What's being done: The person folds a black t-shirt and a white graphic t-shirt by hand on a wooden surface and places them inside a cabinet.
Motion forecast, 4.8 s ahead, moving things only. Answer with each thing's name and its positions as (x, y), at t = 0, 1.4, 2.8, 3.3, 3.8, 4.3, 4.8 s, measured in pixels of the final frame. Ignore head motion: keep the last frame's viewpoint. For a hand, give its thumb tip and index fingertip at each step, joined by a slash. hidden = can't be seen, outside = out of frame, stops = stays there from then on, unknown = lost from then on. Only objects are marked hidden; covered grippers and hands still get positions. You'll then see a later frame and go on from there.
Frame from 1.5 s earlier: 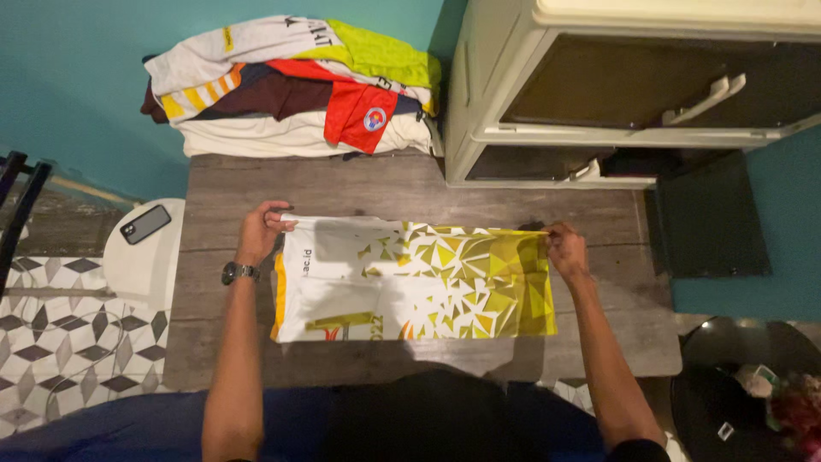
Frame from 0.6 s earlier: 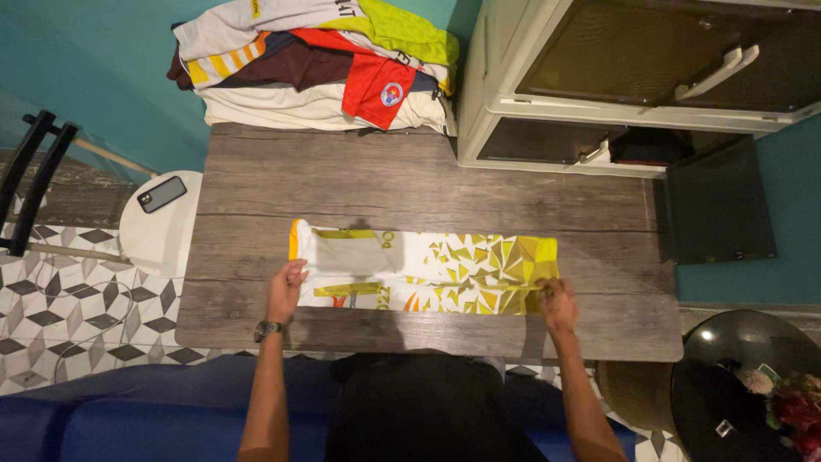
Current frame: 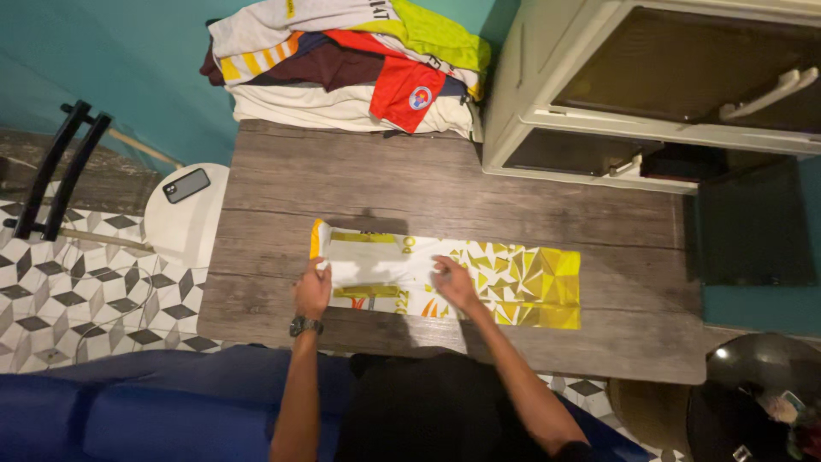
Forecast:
left hand: (328, 268)/(321, 261) (310, 230)/(309, 225) (395, 289)/(393, 262) (333, 280)/(326, 262) (348, 277)/(342, 255) (419, 288)/(417, 262) (428, 268)/(424, 244)
right hand: (432, 276)/(434, 258) (405, 265)/(407, 250) (415, 276)/(414, 259) (406, 283)/(412, 263) (409, 285)/(414, 265) (499, 281)/(516, 260) (544, 259)/(564, 240)

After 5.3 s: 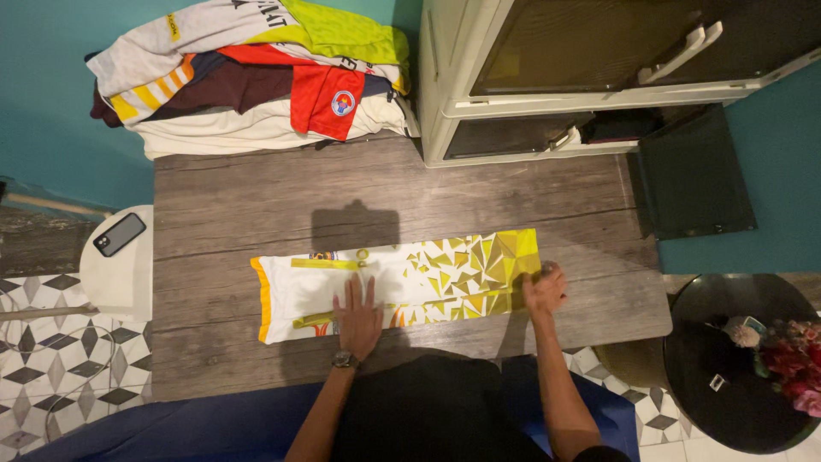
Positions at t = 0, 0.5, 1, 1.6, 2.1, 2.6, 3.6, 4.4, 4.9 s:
white and yellow graphic t-shirt: (400, 285) (399, 289) (404, 289) (366, 289) (367, 288) (368, 286) (396, 283) (381, 285) (370, 293)
left hand: (382, 304)/(369, 276) (381, 309)/(371, 283) (393, 304)/(385, 281) (390, 282)/(387, 258) (387, 282)/(377, 264) (384, 286)/(371, 261) (409, 308)/(409, 282) (401, 275)/(400, 256) (328, 291)/(329, 282)
right hand: (524, 268)/(554, 256) (528, 257)/(523, 262) (530, 256)/(532, 248) (432, 293)/(440, 268) (453, 285)/(469, 269) (449, 275)/(464, 264) (473, 261)/(470, 260) (410, 273)/(408, 260) (412, 274)/(417, 262)

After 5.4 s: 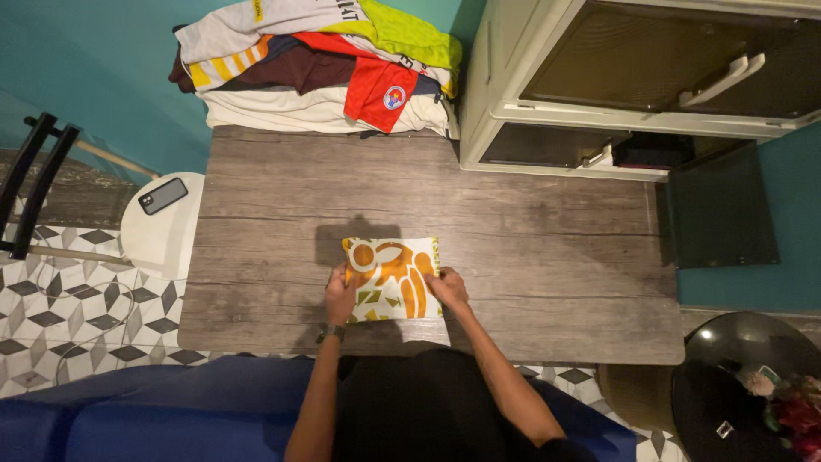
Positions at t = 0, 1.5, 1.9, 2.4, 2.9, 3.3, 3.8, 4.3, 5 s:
white and yellow graphic t-shirt: (391, 278) (424, 276) (424, 275) (425, 277) (424, 275) (424, 276) (428, 280) (437, 283) (533, 262)
left hand: (356, 274)/(345, 261) (397, 267)/(391, 258) (404, 292)/(387, 276) (395, 283)/(383, 275) (398, 283)/(387, 272) (400, 281)/(388, 273) (407, 276)/(398, 272) (421, 271)/(419, 260) (520, 255)/(510, 236)
right hand: (425, 275)/(440, 274) (423, 327)/(420, 299) (436, 313)/(438, 298) (456, 289)/(470, 273) (453, 288)/(469, 273) (451, 281)/(463, 277) (453, 275)/(454, 276) (462, 273)/(462, 269) (557, 273)/(563, 252)

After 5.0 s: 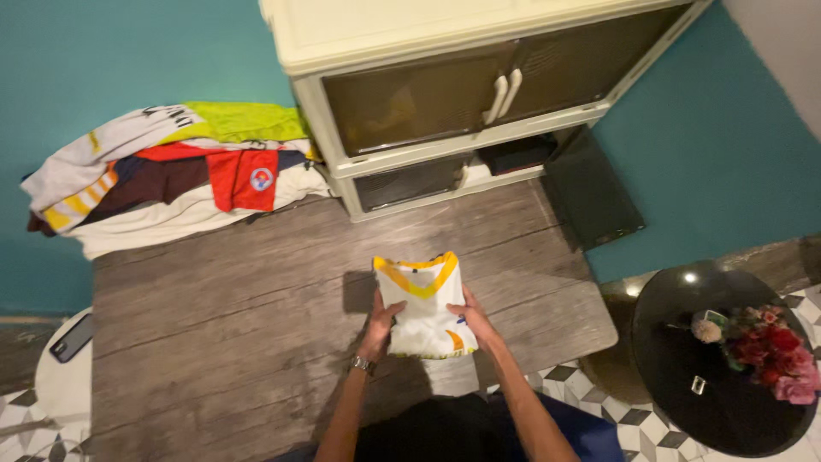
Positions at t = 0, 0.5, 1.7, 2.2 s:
white and yellow graphic t-shirt: (422, 305) (507, 224) (485, 169) hidden
left hand: (401, 306)/(393, 287) (493, 225)/(477, 201) (475, 154)/(471, 154) (485, 149)/(482, 143)
right hand: (448, 308)/(452, 284) (527, 229)/(530, 211) (496, 142)/(497, 137) (499, 138)/(504, 128)

